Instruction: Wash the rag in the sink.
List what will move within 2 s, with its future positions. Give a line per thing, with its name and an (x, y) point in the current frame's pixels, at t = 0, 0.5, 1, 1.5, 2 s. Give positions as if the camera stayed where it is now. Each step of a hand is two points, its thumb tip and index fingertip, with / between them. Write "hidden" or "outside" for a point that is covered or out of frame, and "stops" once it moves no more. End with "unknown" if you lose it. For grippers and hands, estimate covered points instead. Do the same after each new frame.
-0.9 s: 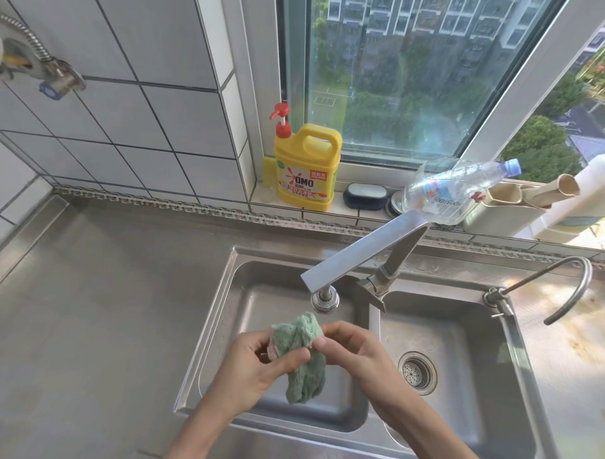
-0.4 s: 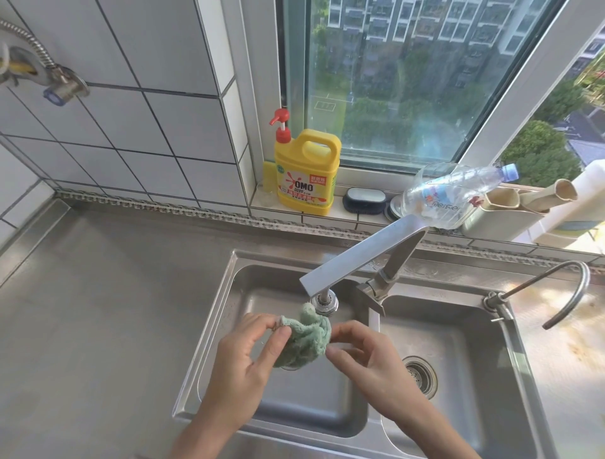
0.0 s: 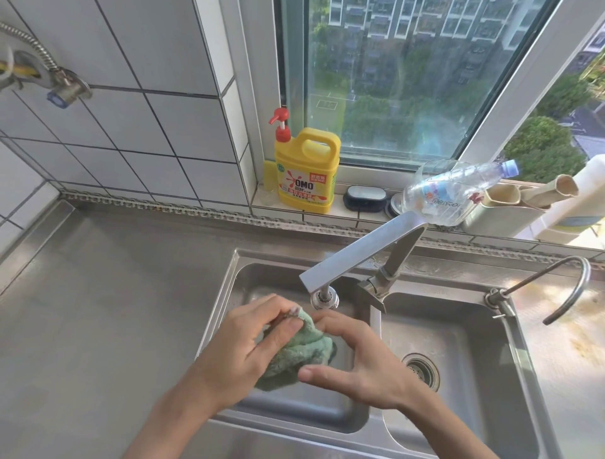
green rag: (298, 348) (304, 301) (355, 263) (352, 268) (357, 266)
left hand: (301, 316)/(304, 326) (248, 224)/(248, 236) (339, 182)/(332, 192) (351, 278)/(333, 266) (350, 261)/(337, 261)
right hand: (297, 367)/(299, 342) (357, 308)/(372, 324) (414, 259)/(415, 287) (380, 239)/(399, 245) (387, 230)/(398, 237)

